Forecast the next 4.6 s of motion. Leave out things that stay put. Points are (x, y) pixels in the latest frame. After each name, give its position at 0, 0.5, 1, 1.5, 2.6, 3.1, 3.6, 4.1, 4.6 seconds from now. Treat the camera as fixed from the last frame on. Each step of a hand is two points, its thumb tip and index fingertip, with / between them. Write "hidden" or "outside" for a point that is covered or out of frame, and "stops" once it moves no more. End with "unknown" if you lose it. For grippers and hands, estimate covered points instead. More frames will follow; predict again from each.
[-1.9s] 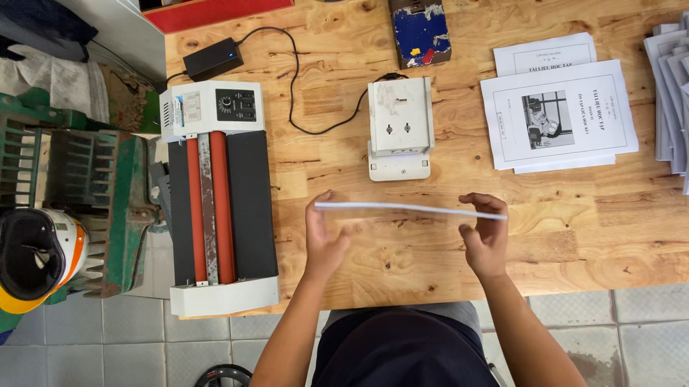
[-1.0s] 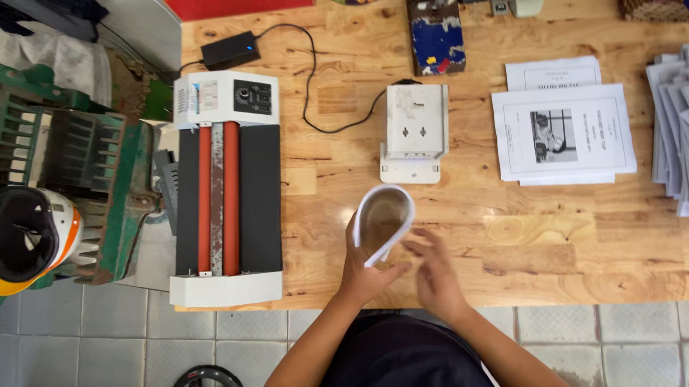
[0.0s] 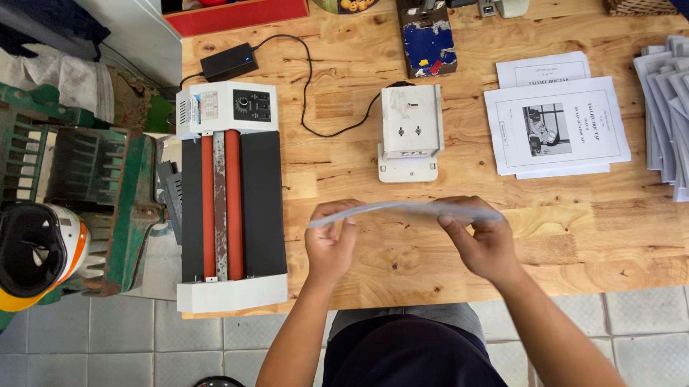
white booklet with clear cover: (405, 210) (404, 209) (394, 221) (444, 214) (412, 203) (408, 202) (417, 205) (405, 198) (407, 185)
left hand: (353, 218)/(343, 204) (370, 217)/(363, 209) (449, 247)/(461, 206) (390, 214)/(391, 203) (364, 213)/(351, 201) (356, 210)/(352, 202) (356, 209)/(354, 204) (358, 190)/(354, 192) (359, 179)/(354, 182)
right hand: (444, 221)/(441, 215) (432, 220)/(430, 212) (425, 232)/(423, 219) (478, 227)/(474, 212) (476, 209)/(500, 183) (471, 209)/(489, 183) (481, 208)/(477, 200) (457, 185)/(455, 189) (459, 172)/(454, 172)

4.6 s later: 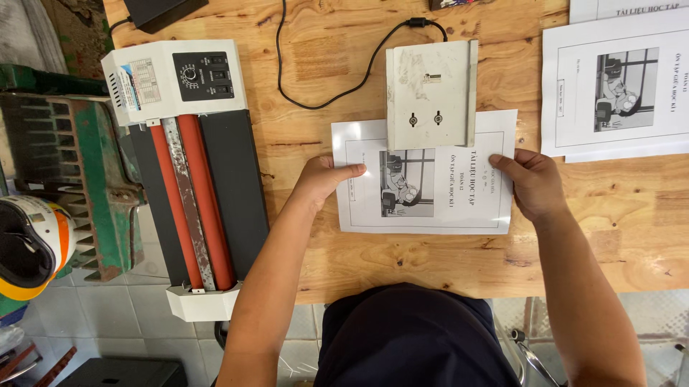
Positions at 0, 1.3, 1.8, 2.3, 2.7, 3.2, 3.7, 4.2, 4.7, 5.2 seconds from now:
white booklet with clear cover: (424, 175) (372, 189) (444, 206) (471, 184) (466, 187) outside outside stops
white printed booklet: (630, 88) (630, 88) (630, 88) (630, 88) (630, 88) (630, 88) (630, 88) (659, 85) (683, 110) (610, 127)
left hand: (362, 169)/(356, 166) (317, 182)/(313, 181) (391, 203)/(352, 180) (406, 189)/(377, 165) (397, 193)/(374, 173) (461, 251)/(455, 235) (569, 179)/(557, 160) (573, 102)/(553, 93) (580, 115)/(559, 92) (545, 144)/(539, 133)
right hand: (495, 157)/(489, 153) (430, 203)/(427, 192) (506, 222)/(503, 211) (537, 196)/(535, 180) (537, 205)/(534, 188) outside outside outside outside outside

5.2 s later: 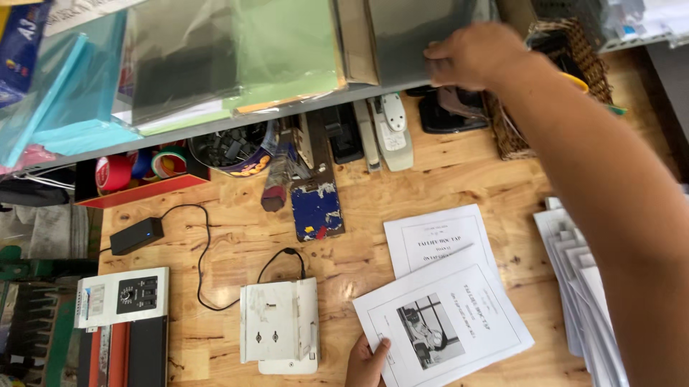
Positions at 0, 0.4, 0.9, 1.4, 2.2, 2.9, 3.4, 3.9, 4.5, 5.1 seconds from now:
white printed booklet: (444, 326) (448, 327) (451, 325) (452, 324) (450, 320) (428, 321) (406, 340) outside outside outside
clear plastic sheet: hidden hidden hidden (444, 52) (435, 44) (458, 263) (419, 345) outside hidden hidden
left hand: (386, 339)/(388, 327) (389, 341)/(392, 326) (390, 340)/(394, 326) (389, 338)/(394, 325) (387, 338)/(392, 323) (380, 352)/(388, 331) (362, 370)/(361, 356) outside outside outside
right hand: (435, 86)/(431, 46) (444, 85)/(442, 56) (442, 77)/(440, 55) (450, 77)/(428, 58) (424, 60)/(428, 52) (416, 334)/(416, 324) outside/(495, 377) outside outside outside

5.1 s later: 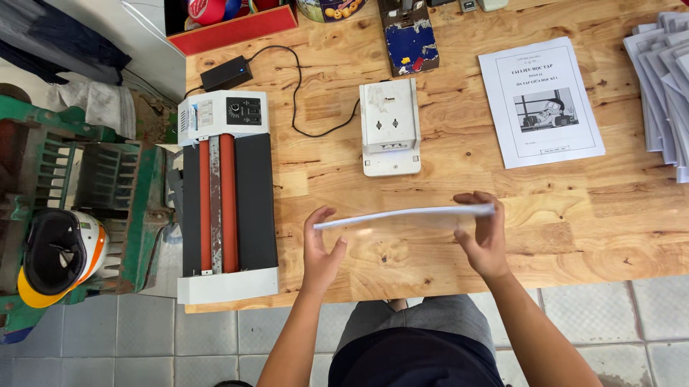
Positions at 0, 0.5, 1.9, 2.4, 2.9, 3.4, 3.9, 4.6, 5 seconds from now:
white printed booklet: (405, 216) (397, 197) (401, 228) (391, 225) (382, 237) (400, 239) (409, 222) (398, 218) (401, 221)
left hand: (343, 236)/(330, 215) (338, 219)/(330, 209) (347, 240)/(345, 229) (356, 237)/(344, 222) (424, 264)/(432, 227) (338, 233)/(337, 221) (355, 232)/(345, 214) (351, 230)/(345, 221) (349, 230)/(347, 224)
right hand: (454, 224)/(472, 200) (455, 214)/(460, 203) (426, 237)/(423, 224) (416, 240)/(418, 222) (418, 245)/(412, 230) (467, 246)/(462, 235) (468, 229)/(474, 209) (461, 224)/(479, 197) (465, 225)/(472, 202)

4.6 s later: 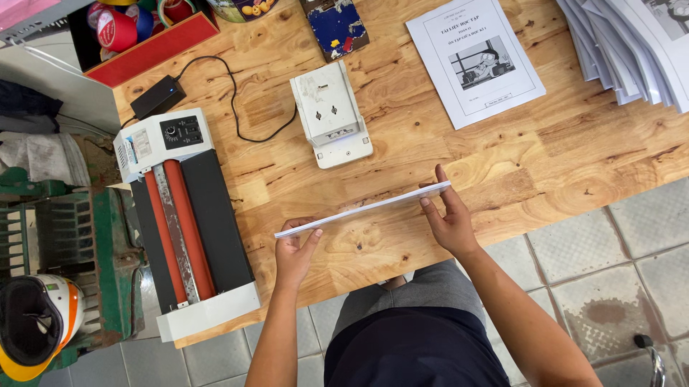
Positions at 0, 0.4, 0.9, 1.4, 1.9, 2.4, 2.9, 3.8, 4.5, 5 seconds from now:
white printed booklet: (363, 210) (367, 212) (362, 209) (359, 179) (353, 175) (315, 197) (316, 193) (386, 165) (505, 132) outside
left hand: (321, 232)/(312, 224) (319, 233)/(315, 227) (311, 211)/(310, 211) (307, 178)/(307, 181) (303, 174)/(303, 180) (271, 194)/(271, 200) (270, 186)/(270, 194) (329, 167)/(294, 157) (352, 204)/(341, 195) (454, 124)/(444, 114)
right hand: (424, 201)/(436, 171) (428, 201)/(431, 177) (411, 183)/(411, 188) (404, 147)/(403, 151) (396, 140)/(390, 140) (360, 189)/(359, 190) (358, 185)/(356, 184) (432, 160)/(428, 152) (583, 135)/(579, 131) outside

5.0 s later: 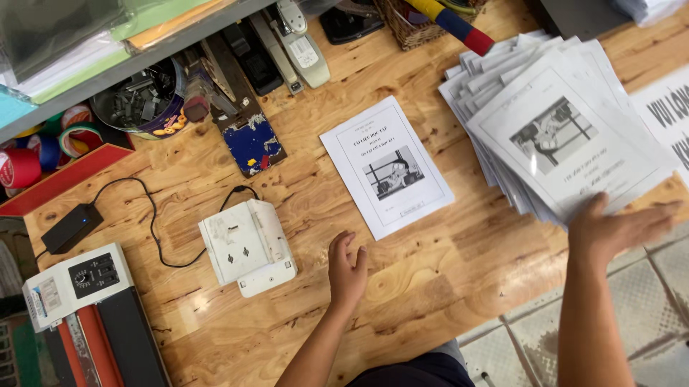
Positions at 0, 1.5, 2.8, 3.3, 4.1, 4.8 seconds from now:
white printed booklet: (386, 167) (382, 207) (388, 211) (367, 228) (383, 238) (373, 273)
clear plastic sheet: hidden outside outside outside (329, 98) (437, 177)
left hand: (361, 247)/(353, 234) (362, 226)/(359, 224) (359, 227)/(347, 214) (350, 245)/(345, 239) (342, 259)/(353, 245) (361, 295)/(346, 279)
right hand: (602, 201)/(667, 196) (404, 189)/(411, 171) (410, 204)/(411, 192) (383, 88)/(388, 61) (391, 170)/(378, 159) (489, 229)/(495, 199)

